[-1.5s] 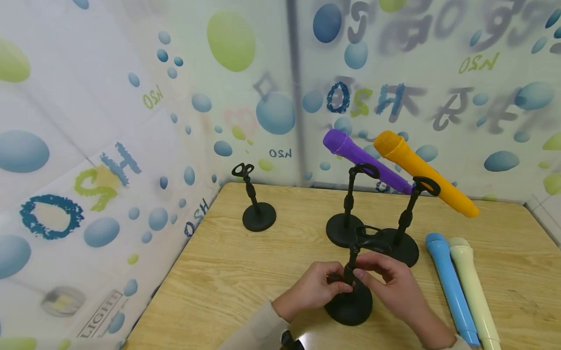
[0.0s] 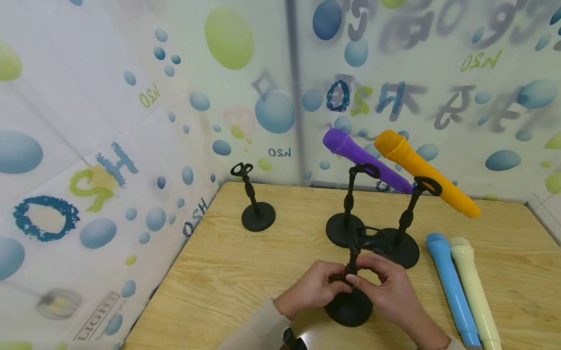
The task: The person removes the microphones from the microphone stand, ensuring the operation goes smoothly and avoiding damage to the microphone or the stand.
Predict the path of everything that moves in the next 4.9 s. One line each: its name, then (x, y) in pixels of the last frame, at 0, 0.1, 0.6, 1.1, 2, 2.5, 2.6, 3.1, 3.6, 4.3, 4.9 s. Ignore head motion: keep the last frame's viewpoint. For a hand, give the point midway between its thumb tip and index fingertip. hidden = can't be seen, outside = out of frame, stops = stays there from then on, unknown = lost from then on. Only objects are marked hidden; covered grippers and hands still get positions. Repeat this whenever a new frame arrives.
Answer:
black microphone stand: (351, 282) (350, 282) (351, 287) (351, 288) (357, 289) (359, 289) (359, 289) (348, 278) (330, 262) (302, 232) (288, 216)
left hand: (350, 286) (350, 286) (349, 286) (349, 286) (356, 289) (357, 291) (357, 290) (347, 279) (328, 263) (299, 233) (285, 215)
right hand: (344, 272) (344, 272) (343, 268) (346, 270) (365, 272) (375, 273) (374, 272) (370, 267) (358, 259) (342, 257) (336, 255)

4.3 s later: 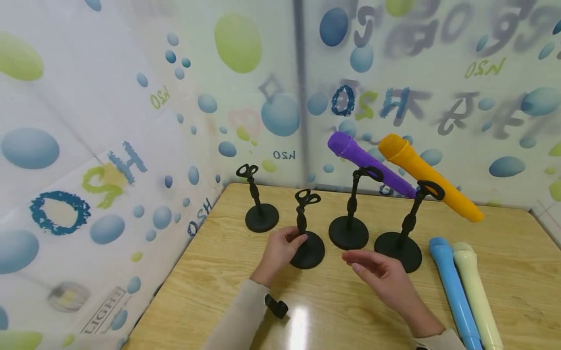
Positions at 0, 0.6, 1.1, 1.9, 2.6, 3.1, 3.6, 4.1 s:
black microphone stand: (305, 233) (292, 217) (290, 211) stops
left hand: (302, 235) (289, 217) (286, 210) (283, 210) (286, 216) (289, 214) (309, 216) (331, 217)
right hand: (344, 259) (339, 257) (339, 258) (342, 259) (344, 260) (348, 260) (355, 260) (366, 261)

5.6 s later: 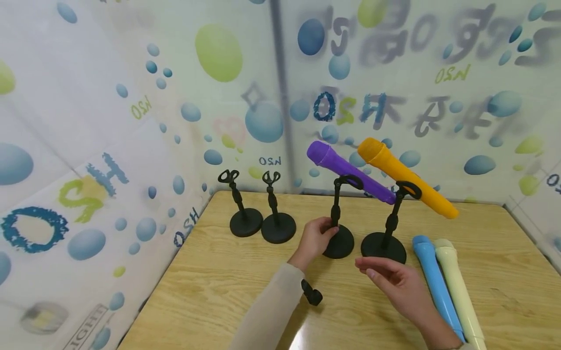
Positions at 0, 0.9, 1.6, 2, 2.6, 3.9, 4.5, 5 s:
black microphone stand: (337, 220) (331, 240) (331, 258) (333, 263) (336, 270) (344, 275) stops
purple microphone: (351, 174) (346, 194) (348, 208) (350, 213) (354, 219) (360, 223) (359, 223) (353, 220)
left hand: (333, 225) (330, 246) (332, 262) (333, 269) (337, 276) (344, 280) stops
right hand: (359, 264) (361, 260) (365, 262) (374, 259) (385, 238) (351, 219) (341, 219) (337, 216)

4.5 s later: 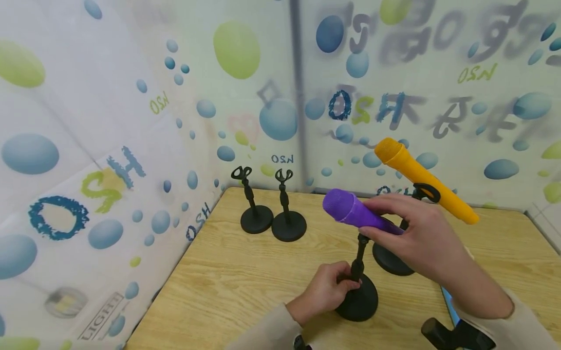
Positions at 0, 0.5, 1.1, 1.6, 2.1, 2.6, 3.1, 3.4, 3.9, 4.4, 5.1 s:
purple microphone: (378, 225) (373, 223) (364, 217) (358, 213) (351, 209) (349, 208) (345, 205) (342, 204) (338, 203) (335, 200) (330, 197)
right hand: (357, 220) (352, 217) (342, 213) (337, 208) (331, 205) (327, 204) (323, 201) (320, 199) (315, 197) (313, 194) (306, 192)

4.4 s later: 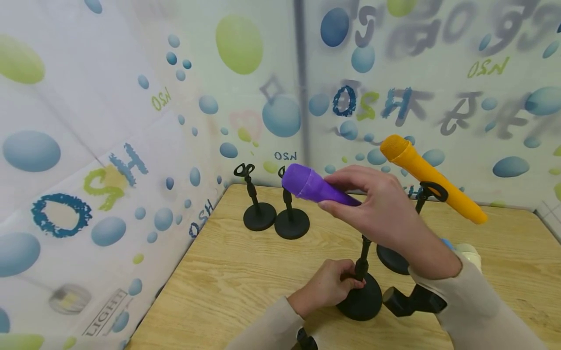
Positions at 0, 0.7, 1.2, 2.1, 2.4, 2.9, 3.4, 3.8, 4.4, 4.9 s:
purple microphone: (339, 199) (334, 196) (329, 194) (316, 187) (314, 182) (341, 186) (386, 198) (416, 212) (448, 234) (453, 250)
right hand: (317, 193) (310, 191) (306, 189) (294, 182) (294, 177) (317, 180) (361, 184) (392, 194) (422, 211) (426, 227)

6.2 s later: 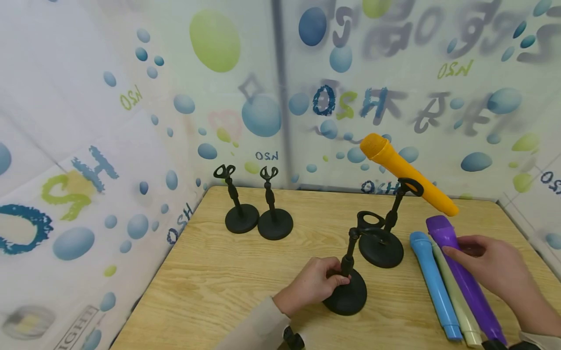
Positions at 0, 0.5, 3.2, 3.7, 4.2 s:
purple microphone: (463, 277) (471, 281) (477, 289) stops
right hand: (449, 244) (460, 250) (482, 266) (480, 258) (457, 256)

